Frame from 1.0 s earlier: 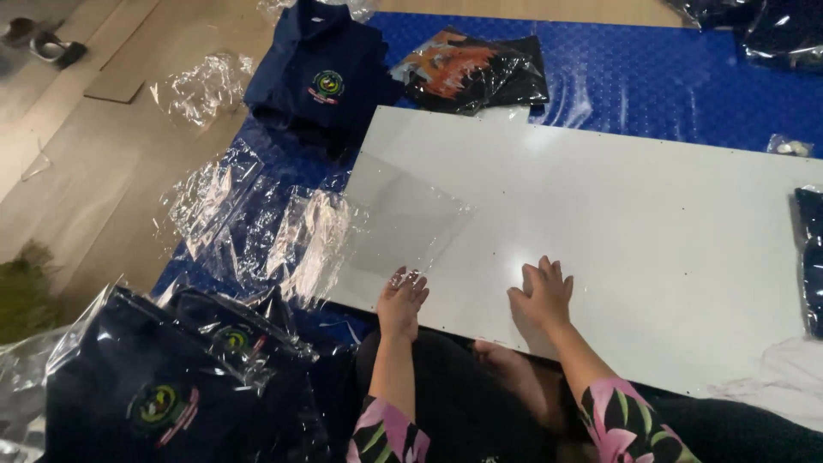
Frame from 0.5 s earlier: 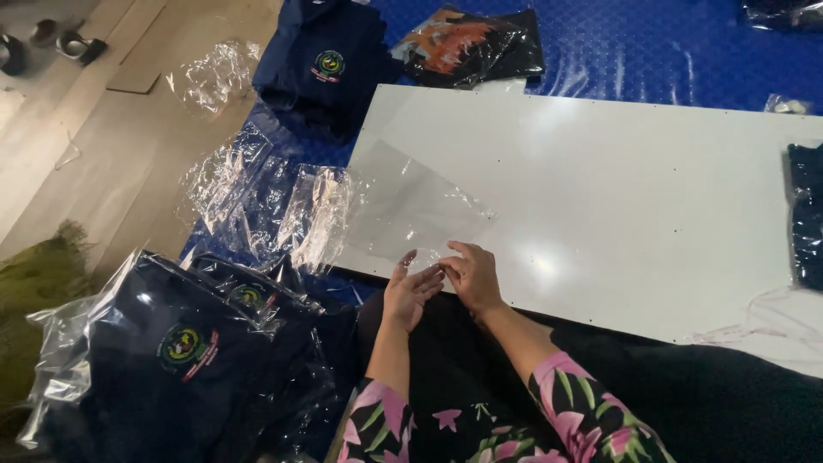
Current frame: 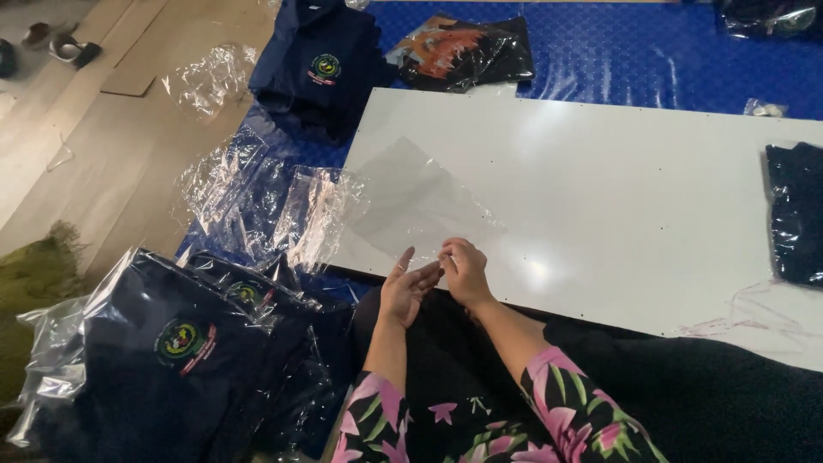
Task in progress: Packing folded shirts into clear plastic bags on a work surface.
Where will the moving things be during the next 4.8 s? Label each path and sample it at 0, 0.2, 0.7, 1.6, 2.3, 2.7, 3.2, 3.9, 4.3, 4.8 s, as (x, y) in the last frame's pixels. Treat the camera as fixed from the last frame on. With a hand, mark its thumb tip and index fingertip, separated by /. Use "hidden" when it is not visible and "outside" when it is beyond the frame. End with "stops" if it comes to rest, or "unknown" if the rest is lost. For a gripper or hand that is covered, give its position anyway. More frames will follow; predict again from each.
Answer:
clear plastic bag: (418, 206) (417, 207) (419, 206) (439, 214) (511, 213) (531, 205) (524, 186) (529, 189) stops
left hand: (418, 274)/(407, 249) (414, 274)/(401, 248) (418, 275)/(404, 247) (432, 281)/(421, 249) (458, 266)/(463, 250) (466, 262)/(461, 257) (463, 255)/(459, 258) (459, 249)/(458, 253) (466, 262)/(460, 259) (467, 256)/(460, 248)
right hand: (442, 252)/(444, 256) (455, 244)/(457, 248) (438, 260)/(443, 262) (450, 260)/(450, 258) (587, 256)/(590, 262) (594, 271)/(602, 263) (591, 263)/(599, 253) (597, 251)/(589, 252) (585, 272)/(587, 263) (606, 259)/(606, 251)

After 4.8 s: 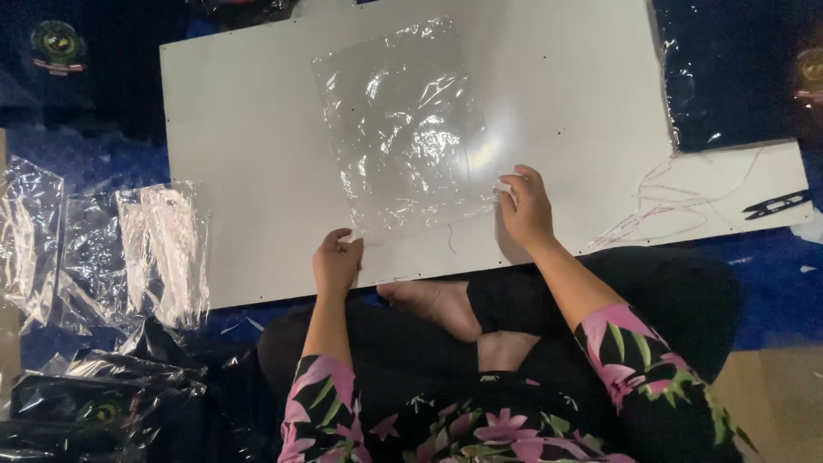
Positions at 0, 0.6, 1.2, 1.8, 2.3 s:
left hand: (357, 242)/(349, 232) (393, 253)/(388, 227) (374, 234)/(365, 215) (386, 240)/(380, 218) (386, 243)/(383, 223)
right hand: (506, 191)/(504, 182) (469, 222)/(477, 190) (472, 222)/(477, 187) (473, 223)/(470, 190) (477, 212)/(481, 197)

